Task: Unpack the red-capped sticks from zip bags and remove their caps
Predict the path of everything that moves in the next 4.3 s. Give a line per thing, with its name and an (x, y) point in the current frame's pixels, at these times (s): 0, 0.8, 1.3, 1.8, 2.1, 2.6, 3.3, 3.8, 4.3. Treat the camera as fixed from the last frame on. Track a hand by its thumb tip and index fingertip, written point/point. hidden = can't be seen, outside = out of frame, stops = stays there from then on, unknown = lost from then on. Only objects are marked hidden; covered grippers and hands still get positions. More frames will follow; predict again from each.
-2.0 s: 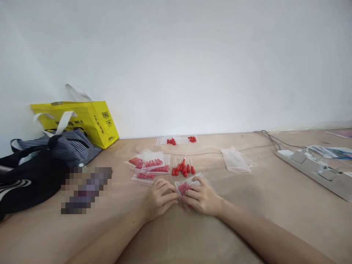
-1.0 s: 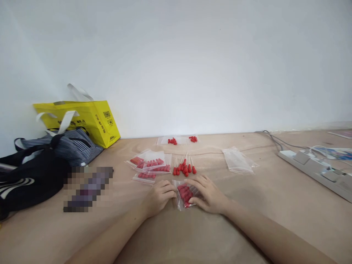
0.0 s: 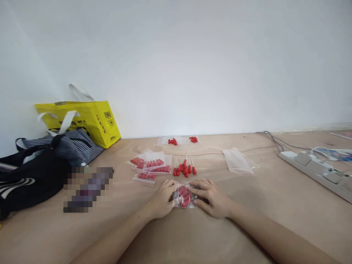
bunch of red-capped sticks: (182, 192) (171, 195) (169, 193) (165, 198) (138, 204) (174, 169) (172, 172) stops
bunch of red-capped sticks: (186, 201) (185, 200) (185, 200) (185, 200) (185, 200) (185, 200) (185, 200) (184, 199) (175, 198)
left hand: (181, 198)/(186, 190) (174, 203)/(180, 188) (165, 192)/(173, 192) (159, 203)/(163, 201) (136, 206)/(142, 201) (178, 160)/(175, 160) (176, 198)/(180, 197) (182, 205)/(189, 200) (174, 200)/(182, 197)

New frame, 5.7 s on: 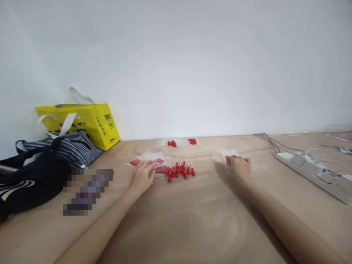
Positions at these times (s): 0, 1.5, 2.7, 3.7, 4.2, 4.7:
clear zip bag: (153, 160) (170, 201) (175, 202) stops
left hand: (155, 169)/(158, 165) (184, 212)/(183, 184) (182, 194)/(192, 192) (181, 192)/(186, 198) (183, 193)/(187, 196) (185, 196)/(183, 201)
right hand: (227, 160)/(225, 161) (184, 199)/(185, 202) (183, 196)/(187, 203) (191, 200)/(188, 206) (189, 199)/(188, 205) (187, 199)/(190, 206)

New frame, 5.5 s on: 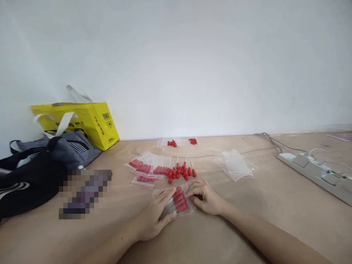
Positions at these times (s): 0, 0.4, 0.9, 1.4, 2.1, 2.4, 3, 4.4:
bunch of red-capped sticks: (180, 203) (179, 203) (182, 202) (189, 198) (204, 198) (215, 191) (205, 165) (196, 170)
right hand: (191, 199)/(185, 199) (184, 216)/(184, 197) (187, 213)/(187, 200) (190, 215)/(189, 196) (205, 210)/(201, 199) (220, 198)/(216, 195) (205, 168)/(205, 168) (187, 200)/(186, 189)

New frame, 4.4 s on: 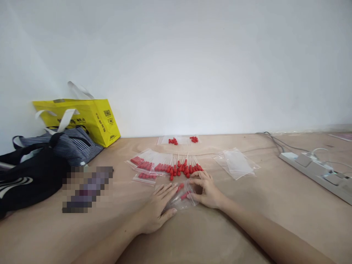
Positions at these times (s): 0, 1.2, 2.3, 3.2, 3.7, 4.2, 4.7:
clear zip bag: (180, 197) (179, 199) (179, 199) (222, 158) (229, 160) stops
clear zip bag: (162, 164) (162, 164) (162, 164) (162, 164) (162, 165) (154, 172) (155, 200)
bunch of red-capped sticks: (182, 192) (198, 196) (206, 164) (208, 163) stops
left hand: (176, 210)/(180, 187) (176, 211)/(180, 191) (176, 218)/(183, 197) (171, 203)/(176, 189) (157, 163)/(154, 159) (149, 166)/(151, 166) (168, 228)/(170, 215)
right hand: (188, 197)/(186, 187) (199, 203)/(200, 198) (202, 163)/(204, 165) (234, 156)/(234, 156) (210, 164)/(211, 162) (204, 170)/(203, 169) (193, 193)/(193, 192)

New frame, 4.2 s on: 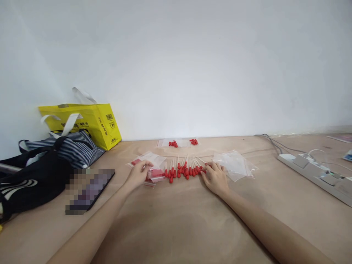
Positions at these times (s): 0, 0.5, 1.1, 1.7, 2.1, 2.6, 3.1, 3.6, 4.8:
clear zip bag: (155, 175) (156, 201) (167, 197) (176, 199) (176, 200) stops
bunch of red-capped sticks: hidden (163, 198) (172, 199) (182, 200) (182, 199) (184, 200) stops
left hand: (150, 168)/(152, 168) (169, 229)/(171, 216) (178, 205)/(182, 186) (181, 190)/(187, 189) (182, 190)/(188, 188) (183, 191)/(190, 191) (183, 191)/(185, 195) stops
right hand: (203, 172)/(203, 171) (193, 195)/(193, 194) (187, 207)/(184, 202) (192, 200)/(186, 194) (191, 196)/(187, 200) (193, 196)/(190, 199) (194, 197)/(190, 199) (192, 194)/(193, 198) (193, 196)/(196, 201)

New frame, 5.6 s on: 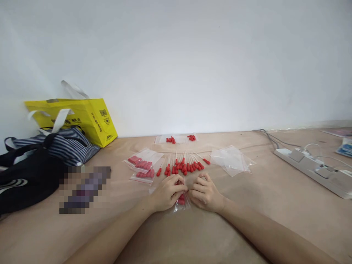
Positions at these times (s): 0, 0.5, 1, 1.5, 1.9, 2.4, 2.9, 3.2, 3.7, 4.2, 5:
clear zip bag: (174, 199) (174, 201) (175, 203) (178, 197) (177, 195) stops
bunch of red-capped sticks: (181, 199) (180, 200) (180, 201) (180, 197) (182, 194) (183, 193) (194, 187) (198, 188) (203, 190) (208, 186) (204, 159)
left hand: (182, 190)/(187, 192) (182, 190)/(183, 195) (182, 191)/(184, 198) (170, 205)/(174, 183) (170, 197)/(177, 180) (171, 196)/(177, 180) (169, 197)/(175, 180) (168, 198)/(175, 182) stops
right hand: (190, 192)/(194, 198) (190, 194)/(192, 198) (189, 193)/(191, 199) (196, 193)/(189, 197) (186, 206)/(185, 193) (184, 203)/(186, 192) (197, 195)/(192, 184) (199, 192)/(199, 191) (205, 199)/(198, 190) (207, 195)/(204, 189) (201, 161)/(202, 162)

